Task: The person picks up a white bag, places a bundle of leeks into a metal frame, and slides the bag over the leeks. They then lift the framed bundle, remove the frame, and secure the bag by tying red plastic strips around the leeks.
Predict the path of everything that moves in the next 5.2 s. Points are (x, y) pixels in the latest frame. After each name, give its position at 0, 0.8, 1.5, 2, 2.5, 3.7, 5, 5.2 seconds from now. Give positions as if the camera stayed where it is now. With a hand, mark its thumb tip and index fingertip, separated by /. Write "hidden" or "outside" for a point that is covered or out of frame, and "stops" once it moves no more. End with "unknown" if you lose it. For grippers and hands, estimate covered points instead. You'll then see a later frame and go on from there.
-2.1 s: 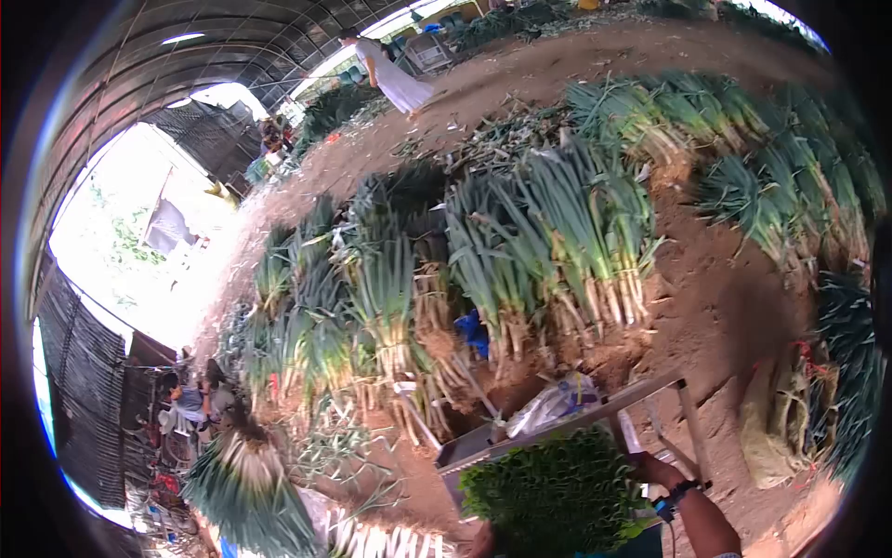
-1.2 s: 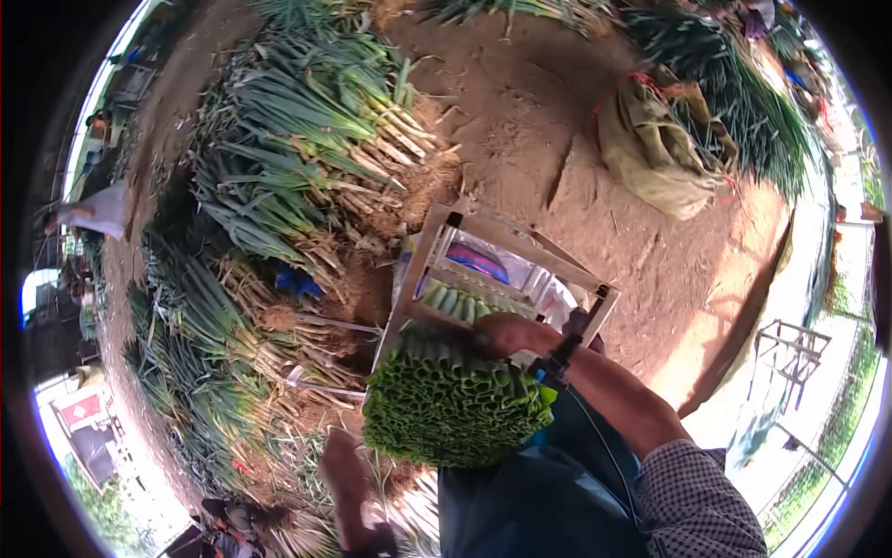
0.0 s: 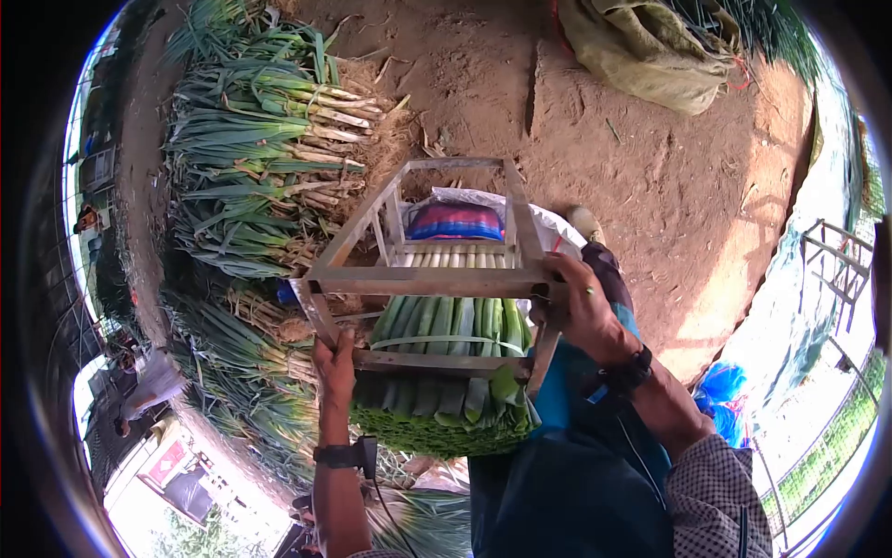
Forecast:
metal frame: (439, 272) (449, 280) (442, 267) (466, 238) (461, 226) (511, 72) (562, 12) (547, 9)
tied bundle of leeks: (446, 356) (446, 356) (446, 356) (446, 356) (446, 356) (446, 356) (457, 331) (460, 327)
left hand: (349, 331)/(344, 332) (360, 319)/(349, 328) (340, 318)/(333, 320) (368, 256)/(346, 271) (327, 244)/(317, 256) (336, 72)/(322, 95) (379, 424)/(386, 418) (379, 422)/(388, 416)
right hand: (547, 293)/(542, 271) (598, 254)/(580, 269) (593, 227)/(572, 245) (630, 178)/(620, 200) (672, 123)/(646, 152) (693, 132)/(676, 118) outside (659, 26)/(652, 26)

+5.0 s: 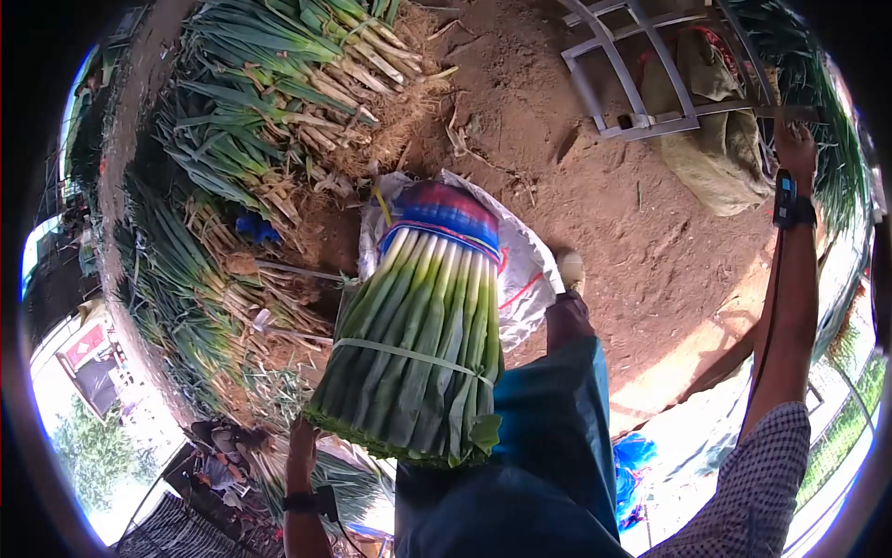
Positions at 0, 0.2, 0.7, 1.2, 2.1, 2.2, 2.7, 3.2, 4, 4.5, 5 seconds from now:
metal frame: (669, 77) (662, 68) outside stops
tied bundle of leeks: (415, 342) (418, 340) (401, 346) (408, 343) (461, 345) (460, 352) (461, 348) (485, 343) (451, 350) (430, 341) (441, 344)
blue mesh bag with red trim: (443, 220) (443, 220) (420, 222) (424, 218) (398, 226) (398, 226) (392, 228) (397, 235) (388, 233) (378, 245) (436, 242)
left hand: (308, 413)/(316, 407) (310, 412)/(320, 406) (317, 417)/(320, 404) (320, 416)/(322, 407) (303, 323)/(310, 325) (340, 291)/(343, 298) (373, 265)/(371, 269) (314, 288)/(317, 287) (378, 267)/(379, 257) (348, 319)/(347, 306) (360, 314)/(359, 311)
right hand: (791, 115)/(784, 105) (757, 153)/(750, 147) (474, 266)/(465, 252) (471, 258)/(476, 258) (447, 246)/(449, 241) (446, 246)/(449, 242) (447, 244)/(451, 241) (439, 239)/(447, 236) (424, 274)/(430, 272) (462, 296)/(460, 285) (515, 304)/(513, 302)

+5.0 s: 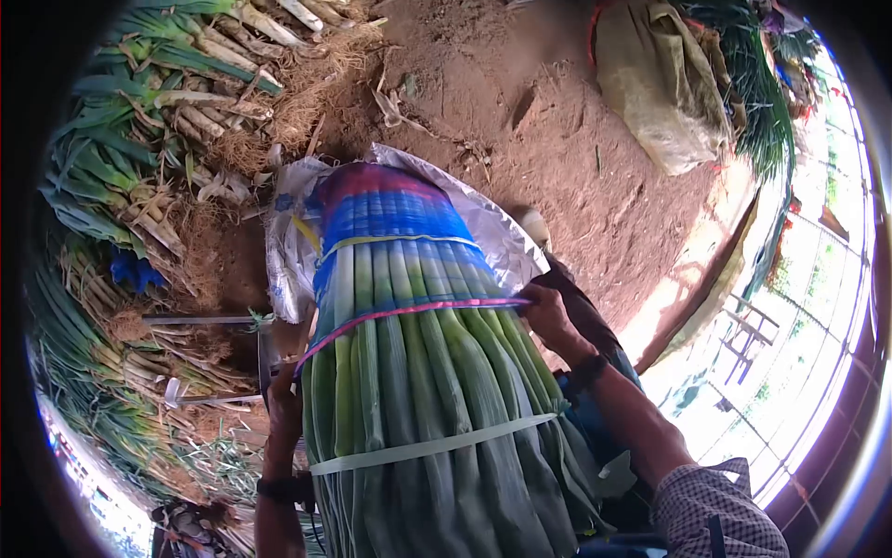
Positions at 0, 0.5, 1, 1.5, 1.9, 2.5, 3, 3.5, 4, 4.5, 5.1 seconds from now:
tied bundle of leeks: (425, 384) (432, 396) (419, 397) (407, 403) (421, 399) (513, 367) (528, 355) (492, 507) (522, 471) (518, 445) (493, 481)
blue mesh bag with red trim: (397, 244) (398, 254) (392, 273) (368, 290) (377, 282) (449, 165) (452, 206) (357, 353) (515, 246) (530, 255) (479, 294)
left hand: (304, 377)/(302, 372) (295, 400)/(291, 391) (304, 438)/(300, 430) (305, 436)/(303, 437) (321, 439)/(318, 453) (298, 393)/(291, 376) (374, 440)/(368, 435) (362, 538)/(336, 516) (275, 459)/(294, 435) (229, 459)/(241, 436) outside
right hand: (521, 309)/(516, 307) (575, 352)/(564, 346) (587, 432)/(569, 414) (587, 430)/(581, 414) (603, 414)/(597, 423) (691, 264)/(674, 266) (678, 337)/(663, 326) (698, 456)/(703, 417) (685, 416)/(660, 403) (705, 388)/(682, 395) (715, 383)/(697, 384)

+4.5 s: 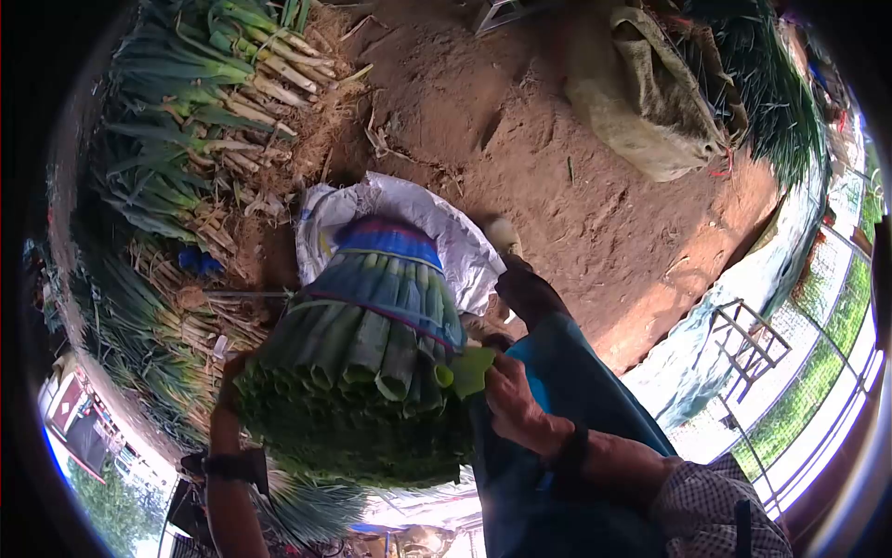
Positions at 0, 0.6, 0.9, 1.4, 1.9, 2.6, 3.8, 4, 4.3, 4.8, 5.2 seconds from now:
tied bundle of leeks: (365, 370) (358, 398) (361, 371) (350, 396) (352, 387) (361, 385) (408, 375) (379, 393) (390, 369) (351, 353) (368, 358)
blue mesh bag with red trim: (386, 272) (378, 275) (384, 286) (380, 265) (392, 276) (384, 263) (366, 240) (368, 246) (374, 260) (383, 261) (383, 261)
left hand: (248, 361)/(257, 352) (351, 497)/(367, 473) (350, 486)/(363, 466) (373, 495)/(372, 481) (467, 404)/(471, 379) (468, 428)/(487, 426) (399, 514)/(399, 507) (349, 490)/(360, 473) (362, 473)/(375, 456) (315, 441)/(320, 440) (332, 455)/(335, 456)
right hand: (473, 370)/(462, 370) (465, 365)/(451, 361) (452, 328)/(453, 348) (425, 345)/(440, 349) (412, 320)/(435, 316) (423, 331)/(448, 324) (435, 330)/(453, 324) (416, 337)/(435, 327) (367, 338)/(390, 326) (184, 389)/(192, 372) (357, 424)/(366, 400)

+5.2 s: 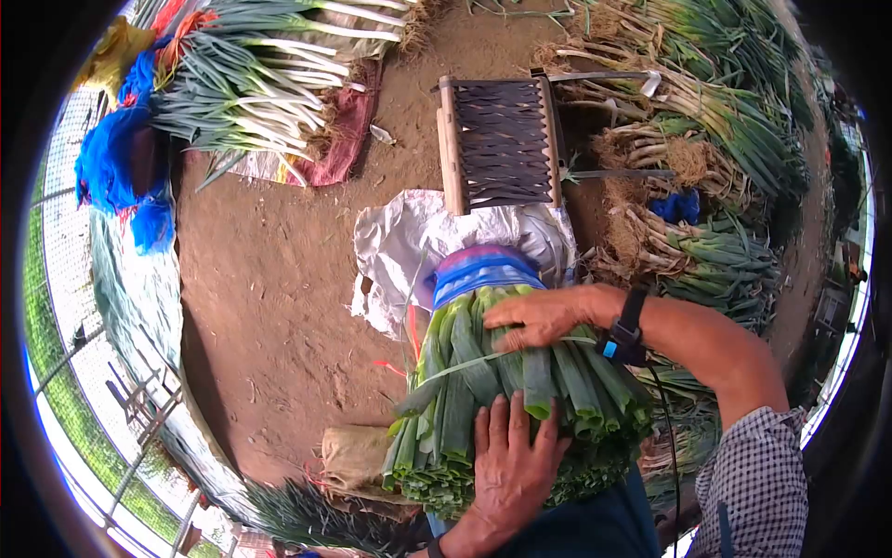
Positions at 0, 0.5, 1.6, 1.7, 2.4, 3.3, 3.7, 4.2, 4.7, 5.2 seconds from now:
tied bundle of leeks: (509, 384) (511, 388) (508, 380) (506, 374) (506, 374) (506, 374) (506, 374) (506, 374) (512, 358) (506, 353)
blue mesh bag with red trim: (485, 276) (485, 276) (485, 276) (484, 287) (482, 287) (502, 293) (499, 310) (498, 306) (499, 286) (484, 273)
left hand: (555, 445)/(550, 406) (448, 335)/(448, 315) (413, 305)/(415, 297) (419, 325)/(421, 315) (418, 344)/(420, 341) (408, 338)/(418, 340) (430, 289)/(427, 277) (433, 303)/(434, 307) (480, 293)/(485, 284) (479, 291)/(483, 286)
right hand: (508, 352)/(492, 324) (522, 387)/(506, 352) (546, 307)/(538, 302) (551, 292)/(548, 287) (560, 301)/(559, 303) (601, 336)/(595, 334) (548, 277)/(543, 269) (550, 285)/(546, 286) (529, 292)/(533, 294) (495, 284)/(498, 288)

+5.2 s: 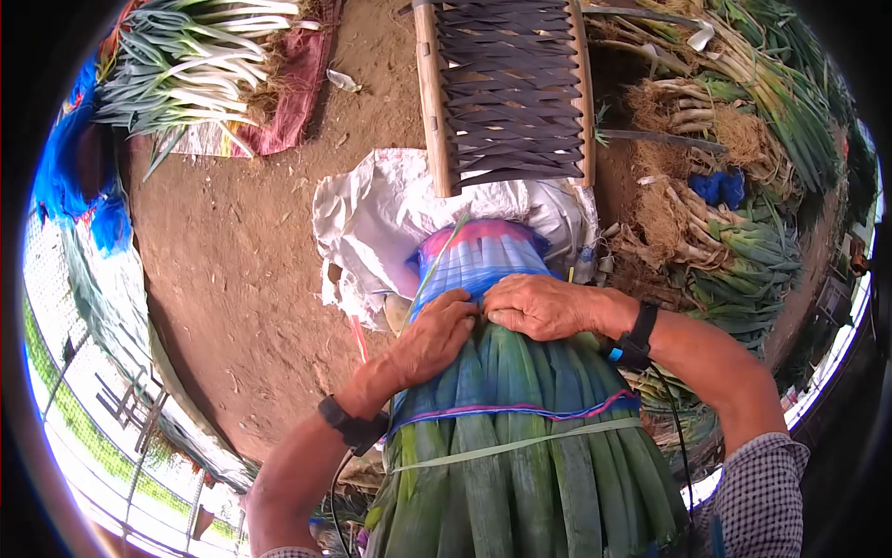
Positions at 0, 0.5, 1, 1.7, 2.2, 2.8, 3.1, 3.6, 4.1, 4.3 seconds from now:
tied bundle of leeks: (509, 412) (514, 422) (535, 442) (529, 437) (523, 422) (498, 434) (498, 423) (510, 416) (521, 412) (518, 413)
blue mesh bag with red trim: (481, 286) (491, 311) (507, 318) (489, 305) (494, 294) (471, 279) (466, 285) (480, 276) (493, 276) (496, 273)
left hand: (473, 323)/(479, 309) (469, 406)/(474, 365) (456, 387)/(466, 374) (498, 430)/(514, 390) (497, 356)/(502, 333) (474, 320)/(479, 319) (474, 353)/(480, 337) (485, 354)/(483, 350) (491, 356)/(503, 350) (501, 350)/(499, 352)
right hand: (499, 319)/(502, 320) (509, 314)/(500, 310) (572, 398)/(557, 383) (545, 320)/(555, 312) (554, 319)/(557, 311) (516, 357)/(505, 353) (532, 365)/(532, 364) (542, 369)/(542, 368) (551, 372)/(555, 371) (549, 368)/(546, 359)

